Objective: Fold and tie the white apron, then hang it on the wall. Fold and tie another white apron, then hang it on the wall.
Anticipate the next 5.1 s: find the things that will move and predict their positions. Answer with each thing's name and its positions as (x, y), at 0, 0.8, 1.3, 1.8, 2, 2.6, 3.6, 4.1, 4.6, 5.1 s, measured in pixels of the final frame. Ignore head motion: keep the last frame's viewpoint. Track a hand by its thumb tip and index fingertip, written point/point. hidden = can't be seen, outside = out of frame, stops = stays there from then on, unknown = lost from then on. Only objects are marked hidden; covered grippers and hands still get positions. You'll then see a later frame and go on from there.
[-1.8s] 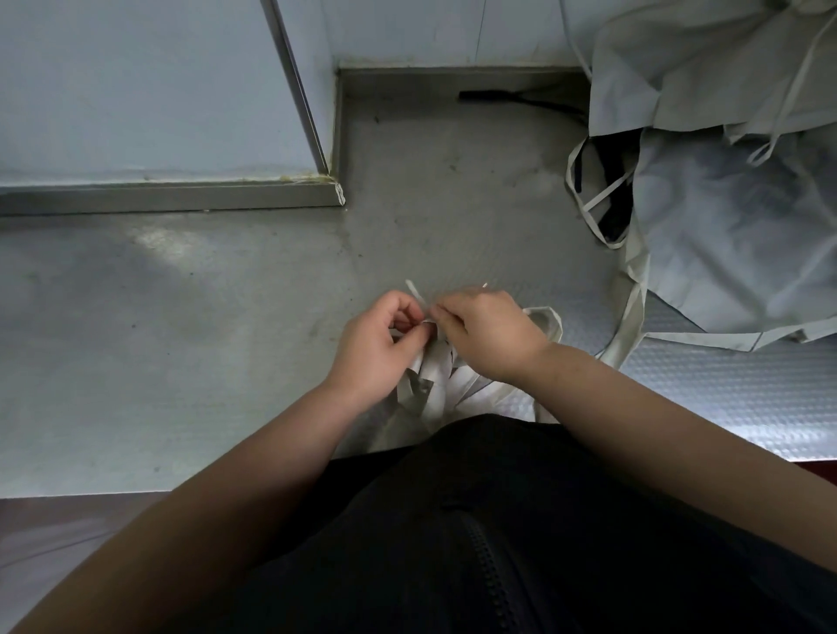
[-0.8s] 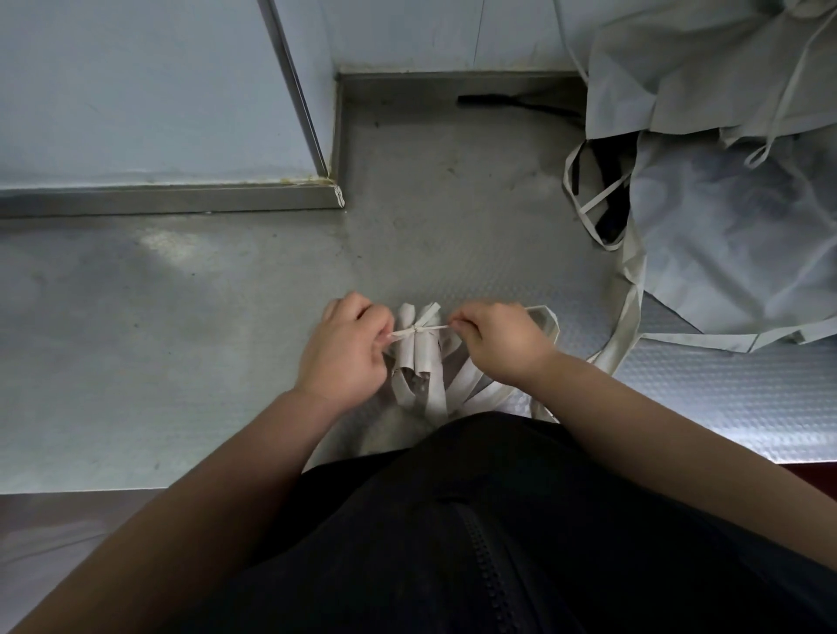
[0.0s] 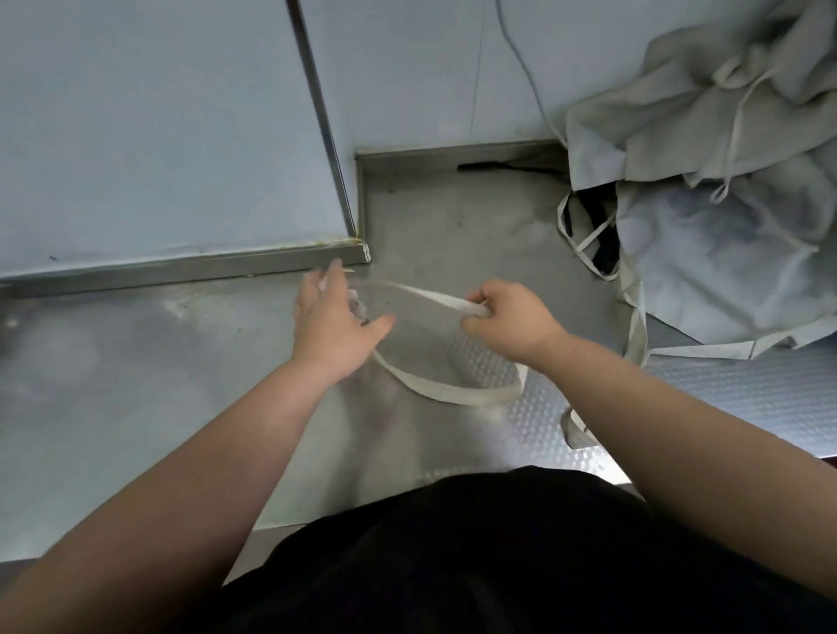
rolled white apron bundle: (360, 309) (397, 355) (442, 430) (245, 246) (80, 172) outside outside stops
left hand: (395, 310)/(337, 254) (326, 255)/(347, 242) unknown
right hand: (462, 316)/(458, 309) (547, 272)/(538, 285) (524, 99)/(619, 31) unknown

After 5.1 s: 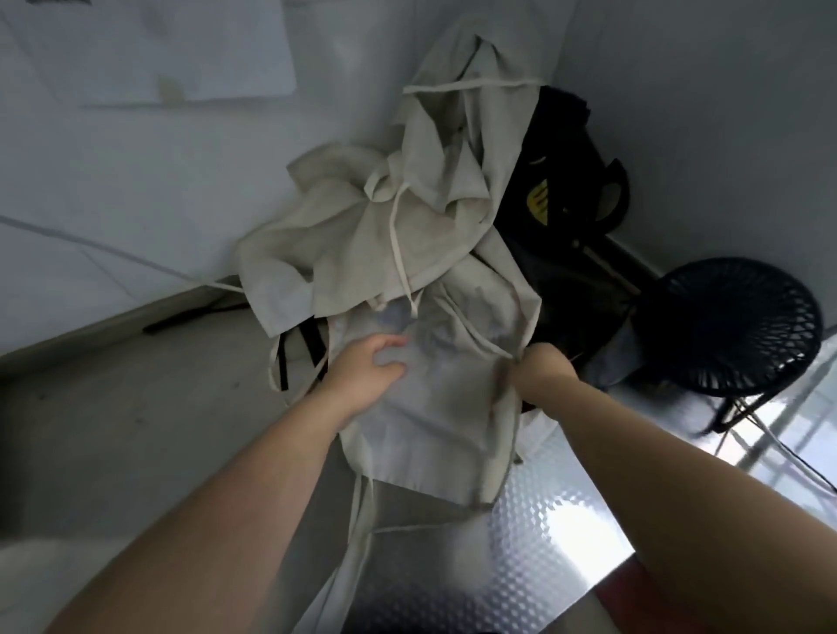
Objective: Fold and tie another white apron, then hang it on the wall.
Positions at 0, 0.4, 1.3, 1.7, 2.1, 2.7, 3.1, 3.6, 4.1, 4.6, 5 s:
white apron with utensil print: (438, 399) (488, 292) outside hidden hidden hidden hidden hidden hidden hidden hidden
left hand: (407, 359)/(408, 332) (479, 316)/(410, 219) unknown
right hand: (507, 361)/(521, 359) (505, 121)/(478, 149) unknown

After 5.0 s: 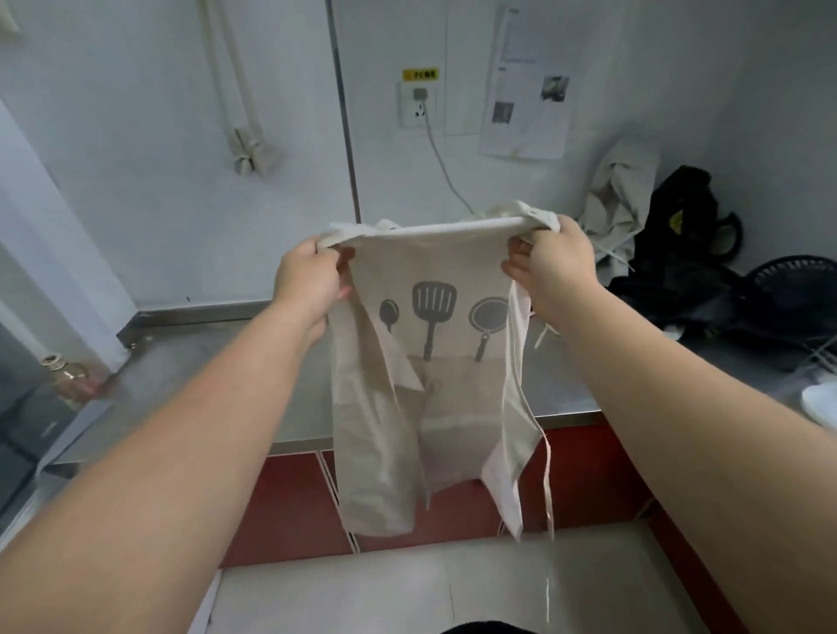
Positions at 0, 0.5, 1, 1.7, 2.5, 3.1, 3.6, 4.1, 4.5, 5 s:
white apron with utensil print: (432, 373) (463, 331) (478, 288) (464, 350) (467, 344) (472, 344) (467, 340) (468, 340) (472, 333) (471, 333)
left hand: (337, 255)/(353, 239) (413, 221)/(408, 218) (430, 219)/(421, 212) (421, 328)/(412, 323) (398, 326)/(390, 321) (484, 317)/(477, 301) (416, 299)/(417, 299) (464, 324)/(456, 312) (461, 320)/(447, 317) (460, 314)/(447, 309)
right hand: (537, 251)/(519, 222) (532, 216)/(525, 209) (486, 206)/(510, 186) (451, 313)/(455, 313) (494, 263)/(489, 269) (500, 298)/(494, 294) (488, 307)/(488, 289) (511, 298)/(514, 299) (499, 291)/(505, 292) (470, 301)/(467, 299)

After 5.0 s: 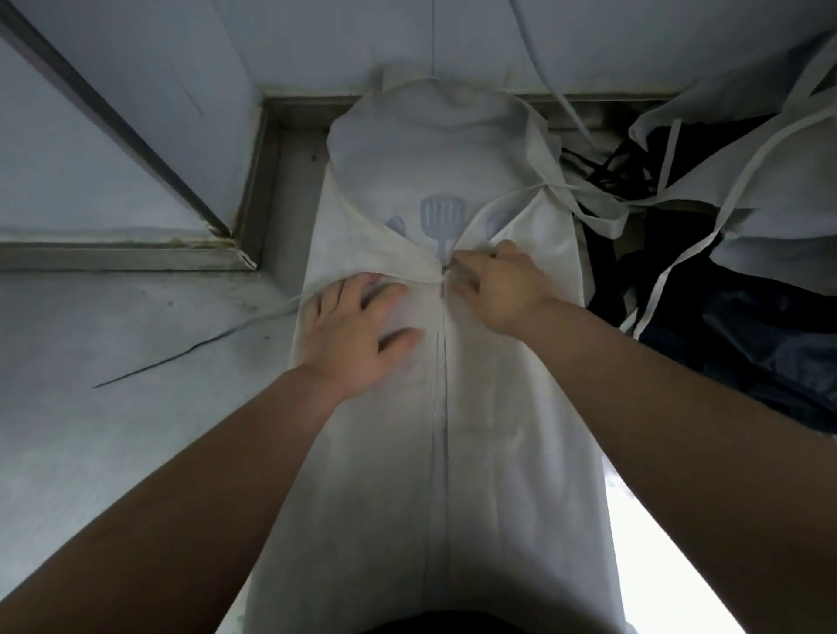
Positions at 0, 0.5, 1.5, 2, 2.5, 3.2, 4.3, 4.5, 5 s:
white apron with utensil print: (442, 359) (437, 346) (424, 377) (413, 433) (406, 447) (406, 439) (407, 454) (406, 463) (414, 423)
left hand: (418, 332)/(402, 284) (423, 327)/(406, 269) (390, 365)/(381, 327) (382, 578)/(362, 520) (371, 593)/(375, 533) (377, 595)/(383, 535) outside/(355, 623) outside/(363, 622) (319, 556)/(325, 544)
right hand: (456, 275)/(455, 255) (444, 245)/(451, 244) (458, 359)/(472, 339) (418, 547)/(453, 523) (426, 567)/(429, 612) (415, 563)/(423, 595) outside outside/(441, 620) (483, 571)/(493, 572)

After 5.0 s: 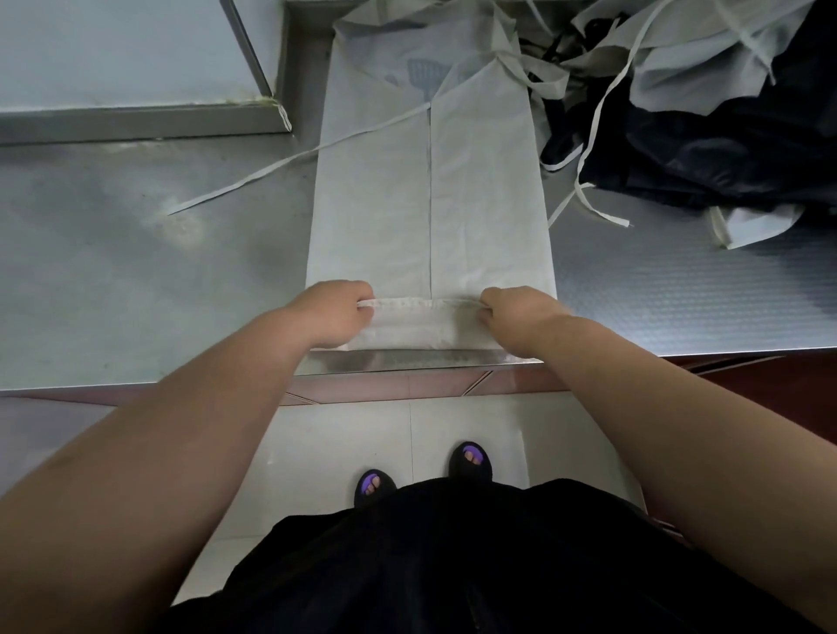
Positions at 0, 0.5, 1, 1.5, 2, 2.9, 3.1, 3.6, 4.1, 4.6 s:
white apron with utensil print: (432, 193) (432, 189) (431, 195) (434, 187) (434, 178) (432, 157) (432, 149) (430, 141) (430, 133) (426, 159)
left hand: (367, 301)/(368, 307) (359, 306)/(368, 295) (408, 355)/(400, 322) (413, 363)/(396, 308) (350, 303)/(367, 301) (369, 286)/(357, 272) (359, 282)/(358, 260) (327, 229)/(312, 219) (371, 258)/(365, 224) (337, 227)/(324, 208)
right hand: (485, 305)/(492, 316) (509, 305)/(510, 298) (546, 319)/(559, 295) (483, 318)/(478, 310) (508, 302)/(499, 301) (495, 293)/(500, 256) (500, 262)/(513, 258) (528, 240)/(559, 212) (498, 222)/(503, 221) (516, 229)/(537, 216)

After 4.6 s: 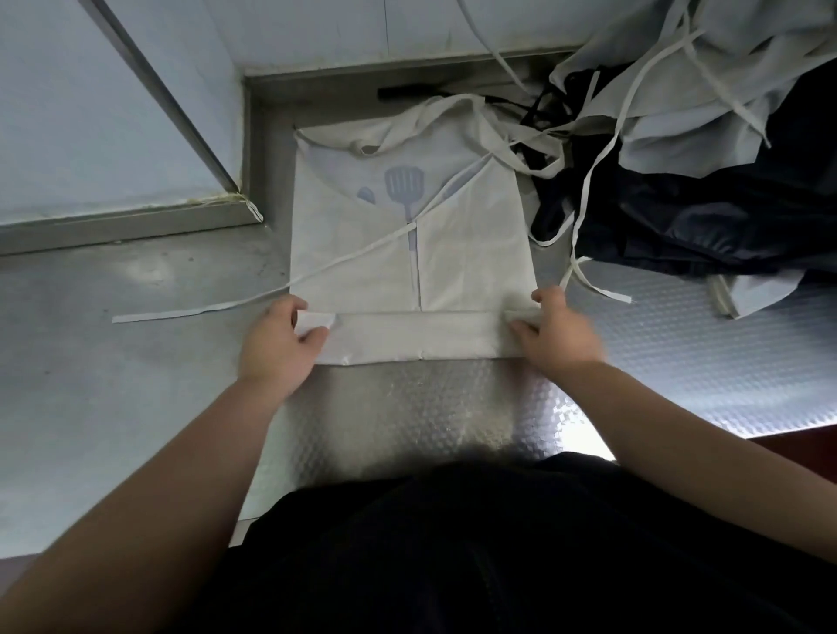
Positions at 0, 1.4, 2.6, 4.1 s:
white apron with utensil print: (412, 248) (404, 285) (399, 310) (396, 307)
left hand: (321, 328)/(305, 306) (306, 358)/(311, 362) (287, 356)/(296, 366) (328, 364)/(331, 337)
right hand: (514, 316)/(535, 296) (501, 354)/(519, 326) (489, 354)/(497, 334) (540, 332)/(544, 329)

